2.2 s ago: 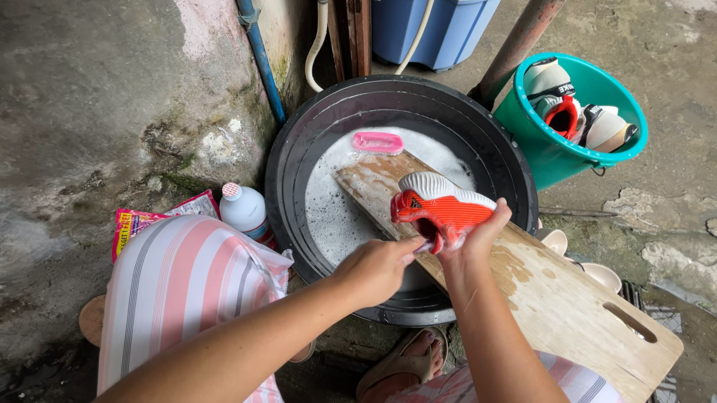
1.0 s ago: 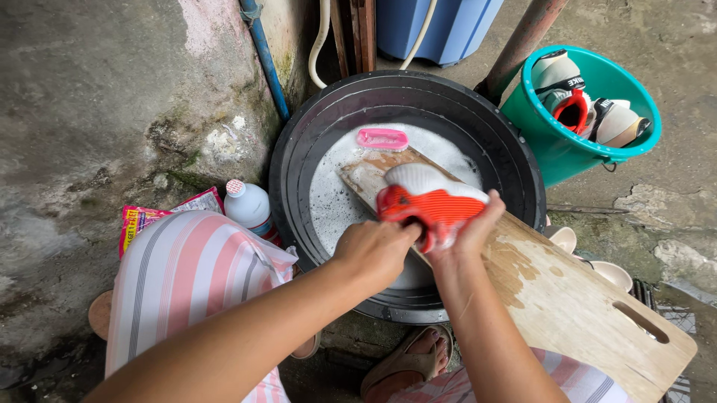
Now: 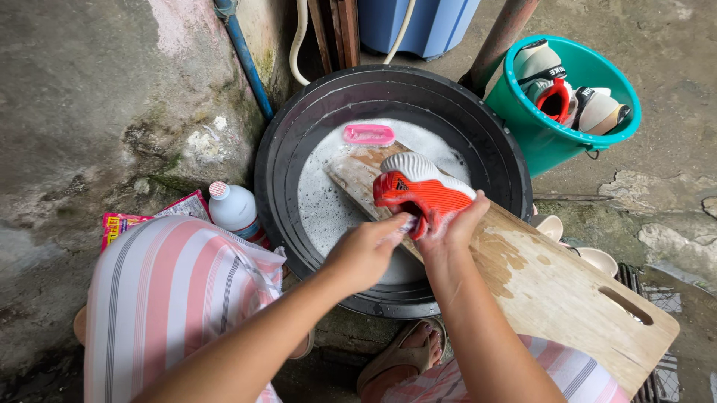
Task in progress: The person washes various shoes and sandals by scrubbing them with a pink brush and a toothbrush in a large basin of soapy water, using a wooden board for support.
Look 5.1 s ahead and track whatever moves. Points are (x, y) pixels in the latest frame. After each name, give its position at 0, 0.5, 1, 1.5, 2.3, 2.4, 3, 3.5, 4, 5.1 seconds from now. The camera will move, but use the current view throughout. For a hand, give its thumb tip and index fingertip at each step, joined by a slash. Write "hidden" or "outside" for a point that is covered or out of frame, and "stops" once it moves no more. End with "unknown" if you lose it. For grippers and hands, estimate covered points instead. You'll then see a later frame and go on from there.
red knit sneaker with white sole: (423, 193) (448, 179) (442, 183) (464, 188) (500, 179) (512, 184) (579, 129) (600, 108) (527, 67) (527, 67)
purple toothbrush: (401, 227) (393, 222) (420, 201) (418, 199) (432, 184) (445, 175) (482, 184) (509, 180) (520, 239) (525, 269)
wooden board: (506, 263) (506, 263) (506, 263) (506, 263) (506, 263) (506, 263) (506, 263) (506, 263) (506, 211) (496, 195)
pink child's clog with charms: hidden hidden hidden hidden hidden hidden hidden hidden (566, 229) (514, 286)
left hand: (401, 233)/(410, 210) (362, 247)/(379, 218) (379, 236)/(406, 197) (363, 240)/(398, 199) (408, 192)/(418, 181) (423, 182)/(431, 171) (460, 198)/(460, 191) (487, 194)/(492, 189) (493, 274)/(509, 234) (501, 279)/(506, 252)
right hand: (484, 187)/(443, 171) (512, 189)/(455, 167) (486, 170)/(446, 161) (507, 181)/(461, 175) (549, 186)/(510, 172) (561, 188)/(523, 174) (591, 118)/(625, 132) (597, 124)/(649, 98) (545, 272)/(569, 249) (475, 356)/(507, 366)

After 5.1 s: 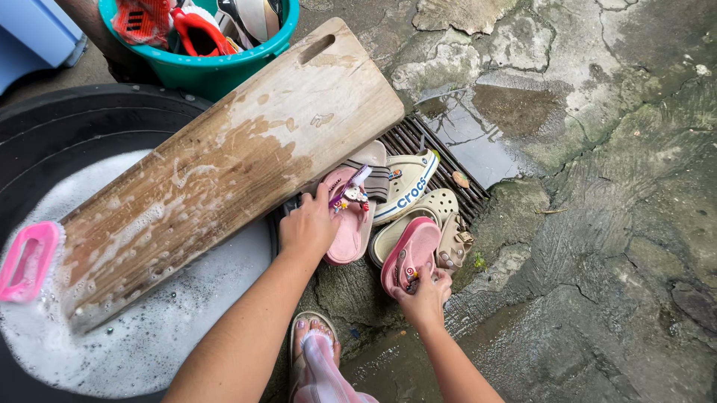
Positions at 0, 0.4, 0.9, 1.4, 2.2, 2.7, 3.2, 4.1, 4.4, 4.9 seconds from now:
purple toothbrush: (347, 190) (256, 213) (179, 264) (371, 250) (380, 216) (323, 219) (59, 190) (190, 311) (185, 309) (195, 302)
wooden board: (230, 174) (230, 174) (230, 174) (230, 174) (230, 174) (230, 174) (230, 174) (253, 189) (209, 205) (100, 226)
pink child's clog with charms: (348, 215) (275, 269) (173, 327) (143, 328) (143, 328) (143, 328) (143, 328) (143, 328) (143, 328) (118, 347)
pink child's clog with charms: (410, 255) (324, 278) (227, 286) (199, 284) (199, 284) (199, 284) (199, 284) (199, 284) (199, 284) (261, 305)
beige buckle sandal: (453, 243) (453, 243) (453, 243) (440, 243) (399, 233) (347, 249) (108, 191) (13, 235) stops
beige buckle sandal: hidden (422, 269) (422, 269) (422, 269) (422, 269) (424, 274) (170, 207) outside stops
left hand: (340, 218)/(322, 193) (253, 250)/(257, 231) (177, 290)/(172, 272) (357, 268)/(356, 262) (399, 259)/(377, 244) (341, 261)/(332, 254) (86, 195)/(104, 220) (184, 342)/(173, 334) (174, 343)/(172, 338) (176, 337)/(180, 336)
right hand: (395, 290)/(420, 269) (332, 284)/(340, 270) (256, 275)/(259, 249) (418, 262)/(452, 246) (385, 281)/(394, 267) (433, 272)/(443, 267) (202, 210)/(220, 193) (231, 196)/(232, 149) (225, 209)/(211, 172) (278, 300)/(255, 301)

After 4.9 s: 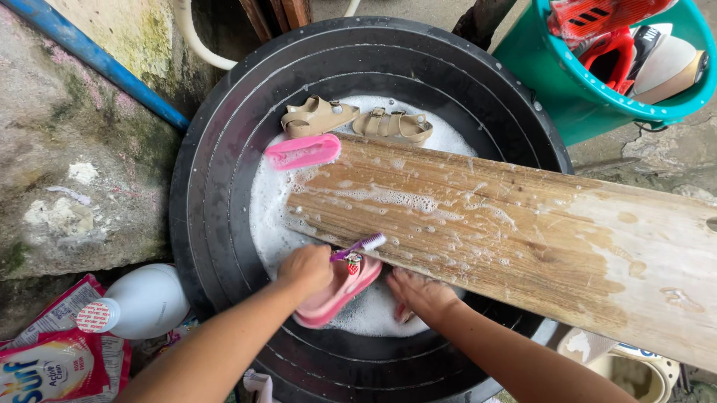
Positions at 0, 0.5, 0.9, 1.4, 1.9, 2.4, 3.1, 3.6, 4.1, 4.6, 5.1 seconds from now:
purple toothbrush: (355, 247) (308, 92) (315, 139) (289, 121) stops
pink scrub brush: (303, 151) (303, 151) (303, 151) (306, 161) (291, 177) (289, 190) (327, 194) (362, 203) (265, 183) (304, 227) (257, 195)
pink child's clog with charms: (339, 289) (343, 135) (398, 130) stops
pink child's clog with charms: (406, 300) (380, 228) (444, 133) (448, 194) (428, 201) (403, 218) (395, 224) (402, 224) (394, 221) (393, 218) (403, 199)
left hand: (324, 265)/(323, 263) (318, 133)/(312, 143) (312, 165)/(310, 165) (296, 186)/(289, 163) (300, 204)/(275, 179) (306, 202)/(275, 168) (354, 233)/(358, 202) (380, 243)/(383, 203) (297, 193)/(287, 181) (322, 286)/(329, 219) (304, 225)/(277, 184)
right hand: (408, 296)/(388, 279) (382, 235)/(395, 206) (451, 131)/(475, 129) (455, 211)/(482, 183) (436, 263)/(467, 202) (434, 231)/(433, 212) (424, 235)/(427, 233) (422, 235)/(426, 234) (421, 230)/(427, 228) (422, 236)/(428, 229) (426, 219)/(436, 211)

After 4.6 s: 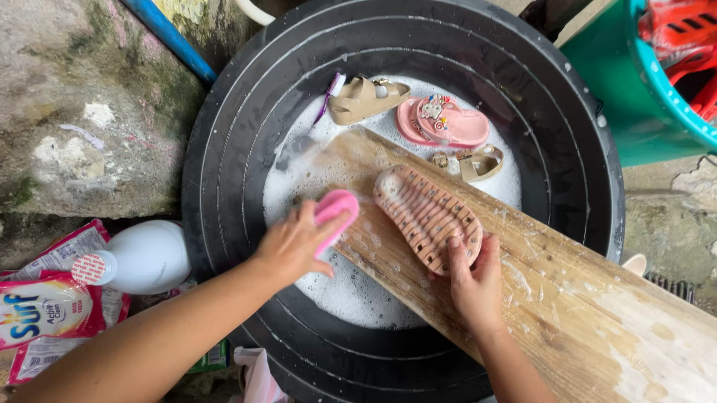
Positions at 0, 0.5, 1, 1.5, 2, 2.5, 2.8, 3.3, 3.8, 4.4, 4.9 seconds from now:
pink scrub brush: (334, 216) (285, 167) (442, 232) (418, 188) (421, 182) (431, 234) (450, 248) (380, 201) (416, 236) (415, 232) (299, 238)
pink child's clog with charms: (428, 219) (444, 201) (423, 218) (434, 231) (434, 234) (422, 224) (422, 220) (426, 231) (428, 224) stops
left hand: (337, 274)/(356, 205) (326, 203)/(305, 155) (428, 268)/(432, 222) (435, 211)/(434, 174) (429, 209)/(433, 177) (422, 263)/(436, 222) (437, 274)/(452, 233) (398, 237)/(407, 200) (405, 261)/(421, 223) (408, 268)/(431, 231) (316, 244)/(314, 209)
right hand: (456, 243)/(462, 236) (464, 226)/(474, 218) (453, 250)/(454, 241) (452, 248)/(454, 239) (453, 248)/(457, 241) (452, 247)/(456, 246) (447, 251)/(457, 238) (447, 248)/(454, 244) (451, 244)/(455, 243) (453, 243)/(457, 241) (452, 240)/(451, 236)

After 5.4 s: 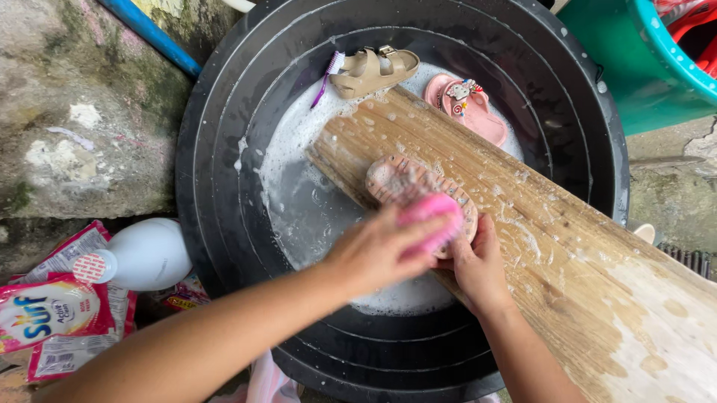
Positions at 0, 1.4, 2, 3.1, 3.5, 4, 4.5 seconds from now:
pink scrub brush: (430, 222) (428, 177) (448, 185) (393, 197) (398, 183) (410, 211) (429, 209)
pink child's clog with charms: (420, 199) (427, 214) (424, 213) (423, 208) (408, 221) (412, 254) (444, 231)
left hand: (421, 247)/(434, 210) (426, 204)/(434, 169) (443, 219)/(456, 185) (389, 219)/(396, 191) (399, 212)/(413, 173) (401, 242)/(423, 210) (419, 245)/(441, 205)
right hand: (452, 228)/(454, 211) (446, 225)/(449, 221) (443, 230)/(450, 222) (444, 220)/(447, 216) (412, 263)/(438, 247) (422, 236)/(432, 193) (456, 204)/(464, 173)

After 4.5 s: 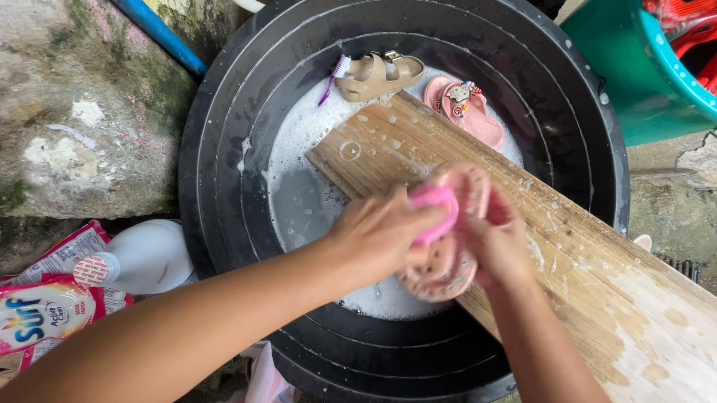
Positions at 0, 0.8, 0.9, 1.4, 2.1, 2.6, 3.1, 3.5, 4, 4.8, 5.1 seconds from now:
pink scrub brush: (431, 214) (302, 215) (321, 220) (402, 187) (439, 214) (446, 215) (437, 214) (435, 180) (480, 231) (398, 162) (429, 182)
pink child's clog with charms: (445, 235) (457, 215) (442, 222) (438, 209) (428, 201) (437, 198) (444, 194) (434, 203) (420, 194) (420, 214) (425, 211)
left hand: (421, 249)/(443, 209) (325, 200)/(301, 171) (333, 209)/(320, 185) (413, 225)/(427, 190) (422, 242)/(443, 213) (428, 244)/(454, 210) (422, 238)/(449, 200) (437, 217)/(464, 177) (462, 255)/(488, 219) (405, 186)/(413, 150) (427, 217)/(442, 177)
right hand: (457, 209)/(466, 178) (482, 241)/(524, 198) (466, 253)/(509, 199) (455, 252)/(475, 197) (452, 248)/(468, 197) (458, 246)/(475, 196) (464, 247)/(484, 195) (440, 240)/(453, 209) (442, 242)/(460, 211) (446, 231)/(461, 210) (448, 228)/(458, 209)

